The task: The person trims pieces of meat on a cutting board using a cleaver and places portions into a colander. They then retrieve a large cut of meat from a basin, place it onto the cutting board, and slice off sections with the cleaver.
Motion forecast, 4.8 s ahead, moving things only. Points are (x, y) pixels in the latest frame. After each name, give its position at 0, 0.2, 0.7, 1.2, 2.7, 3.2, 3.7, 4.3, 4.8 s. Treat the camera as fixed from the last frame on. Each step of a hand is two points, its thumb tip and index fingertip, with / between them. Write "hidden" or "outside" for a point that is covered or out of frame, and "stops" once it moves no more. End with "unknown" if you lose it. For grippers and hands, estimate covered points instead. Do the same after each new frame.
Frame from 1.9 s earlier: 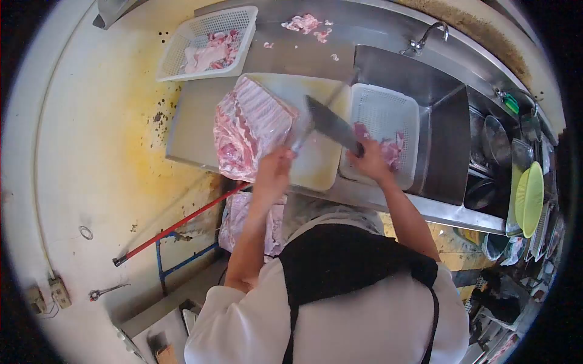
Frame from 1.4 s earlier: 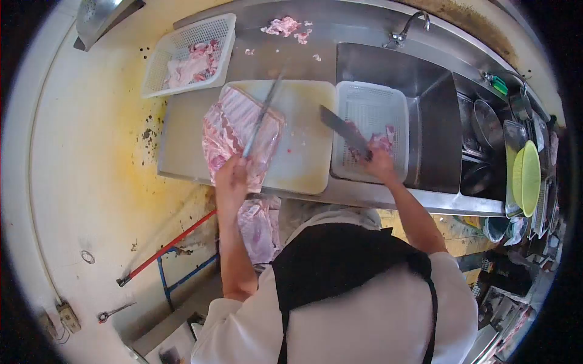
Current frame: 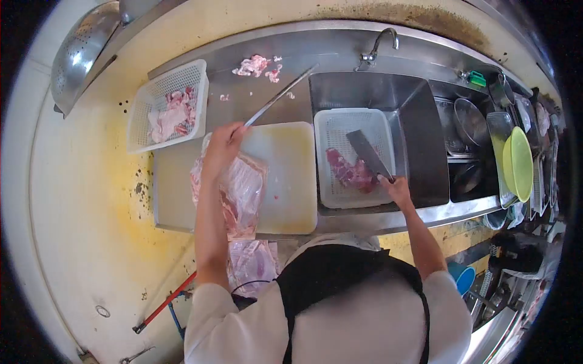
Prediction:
steel cleaver with black handle: (369, 156) (367, 154) (323, 175) (281, 172) (307, 213) (291, 213) (293, 217) (274, 196) (264, 196)
honing steel rod: (277, 96) (292, 89) (285, 84) stops
large slab of pork ribs: (234, 191) (234, 191) (234, 191) (234, 189) (265, 191) (263, 189) (263, 190) (258, 194) (256, 194)
left hand: (245, 130)/(248, 129) (271, 103)/(269, 104) (252, 124)/(248, 114) (228, 236)/(227, 231) (255, 232)/(255, 231) (282, 237)/(278, 234) (279, 237)/(275, 235) stops
right hand: (378, 175)/(385, 177) (376, 180)/(380, 186) (340, 205)/(345, 208) (299, 185)/(305, 188) (344, 239)/(339, 228) (323, 240)/(324, 227) (323, 242)/(325, 232) (302, 240)/(305, 221) (298, 246)/(303, 225)

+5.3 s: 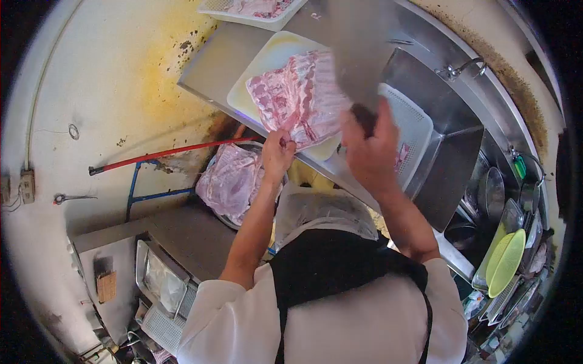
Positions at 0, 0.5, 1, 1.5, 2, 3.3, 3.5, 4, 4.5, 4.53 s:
steel cleaver with black handle: (360, 55) (343, 61) (327, 82) (307, 123) (333, 170) (312, 175) (292, 155) (314, 186) (370, 159) (369, 161)
small chunk of pork: hidden hidden hidden hidden hidden (270, 143) (271, 144) (239, 128) (329, 93) (329, 92)
left hand: (289, 142)/(286, 140) (287, 144)/(284, 143) (283, 146)/(282, 146) (284, 148)/(282, 147) (282, 140)/(279, 139) (267, 148)/(263, 140) (268, 149)/(265, 142) (235, 131)/(233, 123) (321, 103)/(324, 85) (312, 104)/(312, 86)
right hand: (343, 115)/(354, 104) (334, 121)/(346, 111) (335, 140)/(341, 131) (323, 146)/(326, 148) (355, 199)/(355, 193) (326, 210)/(333, 203) (304, 192)/(311, 180) (327, 219)/(335, 215) (359, 196)/(361, 198) (360, 198)/(362, 199)

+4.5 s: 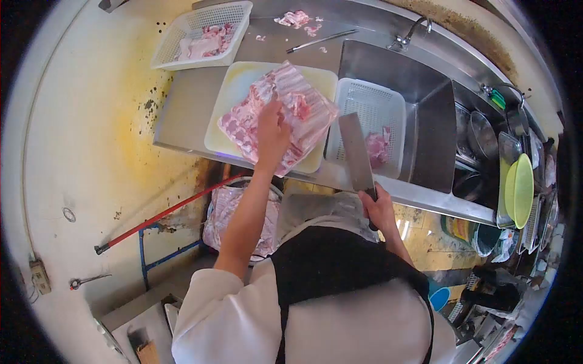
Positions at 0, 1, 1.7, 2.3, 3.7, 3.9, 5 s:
steel cleaver with black handle: (357, 156) (343, 154) (303, 127) (321, 125) (295, 55) (282, 97) (299, 111)
large slab of pork ribs: (278, 116) (278, 115) (214, 111) stops
small chunk of pork: (297, 106) (297, 106) (297, 106) (247, 96) (281, 103) (277, 104) (268, 115)
left hand: (285, 123)/(279, 106) (242, 118)/(241, 112) (182, 112)/(176, 112) (250, 93)/(242, 88) (266, 115)/(265, 111) (278, 117)/(276, 110) (274, 129)/(268, 127)
right hand: (361, 193)/(363, 194) (351, 186)/(351, 184) (312, 166)/(319, 162) (329, 162)/(334, 152) (287, 105)/(299, 99) (289, 133)/(298, 127) (308, 144)/(315, 141)

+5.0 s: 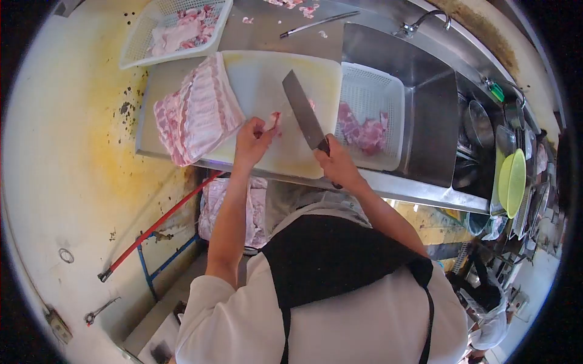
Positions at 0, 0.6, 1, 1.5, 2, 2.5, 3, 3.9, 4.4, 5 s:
steel cleaver with black handle: (304, 111) (280, 72) (286, 103) (263, 120) (322, 151) (392, 147) (411, 143) (341, 88) (332, 77) (330, 107)
small chunk of pork: (272, 124) (279, 130) (270, 136) (279, 135) (288, 134) (299, 129) (317, 134) hidden hidden hidden
left hand: (275, 133)/(268, 130) (273, 137)/(270, 132) (269, 135)/(267, 131) (274, 141)/(268, 133) (271, 52)/(262, 48) (293, 140)/(295, 128) (310, 138)/(310, 130) (318, 111)/(319, 106) (302, 114)/(307, 115) (309, 113)/(309, 115)
right hand: (317, 150)/(323, 145) (290, 131)/(298, 114) (302, 144)/(309, 130) (287, 158)/(292, 146) (343, 195)/(348, 185) (385, 187)/(388, 189) (402, 181)/(403, 182) (346, 125)/(350, 125) (336, 112)/(338, 110) (335, 142)/(336, 144)

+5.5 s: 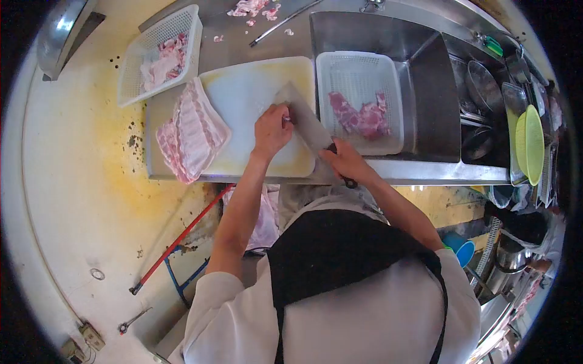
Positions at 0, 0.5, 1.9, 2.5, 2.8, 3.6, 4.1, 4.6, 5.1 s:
steel cleaver with black handle: (307, 123) (314, 141) (313, 120) (324, 128) (304, 132) (293, 144) (293, 142) (332, 116) (258, 110)
large slab of pork ribs: (192, 133) (192, 133) (192, 133) (192, 133) (192, 133) (186, 139) (197, 88) (262, 93) (262, 93)
small strip of pork: (287, 119) (278, 128) (285, 116) hidden hidden hidden hidden hidden hidden
left hand: (285, 122)/(284, 116) (257, 118)/(255, 115) (169, 65)/(156, 64) (230, 41)/(216, 30) (173, 130)/(168, 126) (155, 157)/(156, 147) (160, 80)/(152, 65) (218, 134)/(211, 133) (247, 132)/(229, 118)
right hand: (321, 151)/(325, 151) (337, 168)/(339, 168) (333, 161)/(340, 154) (338, 171)/(343, 166) (321, 170)/(326, 160) (315, 176)/(319, 172) (316, 174)/(315, 169) (354, 171)/(357, 158) (282, 141)/(286, 127)

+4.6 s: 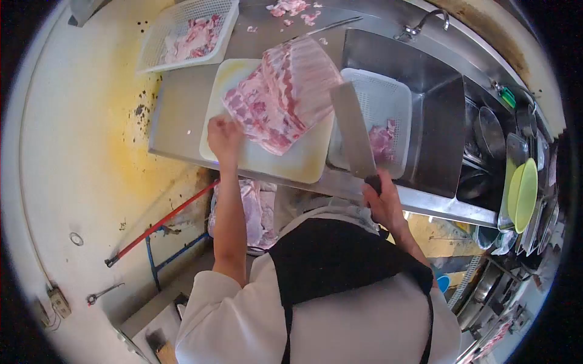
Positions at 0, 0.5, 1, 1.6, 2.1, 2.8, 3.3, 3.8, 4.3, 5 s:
steel cleaver with black handle: (353, 131) (285, 109) (285, 102) (291, 108) (285, 108) (300, 146) (294, 116) (282, 113) (276, 126) (264, 100)
left hand: (235, 122)/(228, 120) (264, 127)/(250, 109) (262, 128)/(251, 110) (265, 103)/(264, 101) (259, 103)/(259, 104) (219, 89)/(220, 85) (261, 88)/(261, 82) (238, 74)/(238, 73) (253, 76)/(246, 78) (238, 76)/(235, 83)
right hand: (363, 187)/(368, 175) (301, 144)/(308, 131) (301, 131)/(306, 122) (307, 138)/(310, 133) (307, 134)/(311, 132) (328, 174)/(327, 173) (303, 151)/(307, 151) (291, 146)/(291, 142) (284, 160)/(286, 159) (270, 129)/(274, 125)

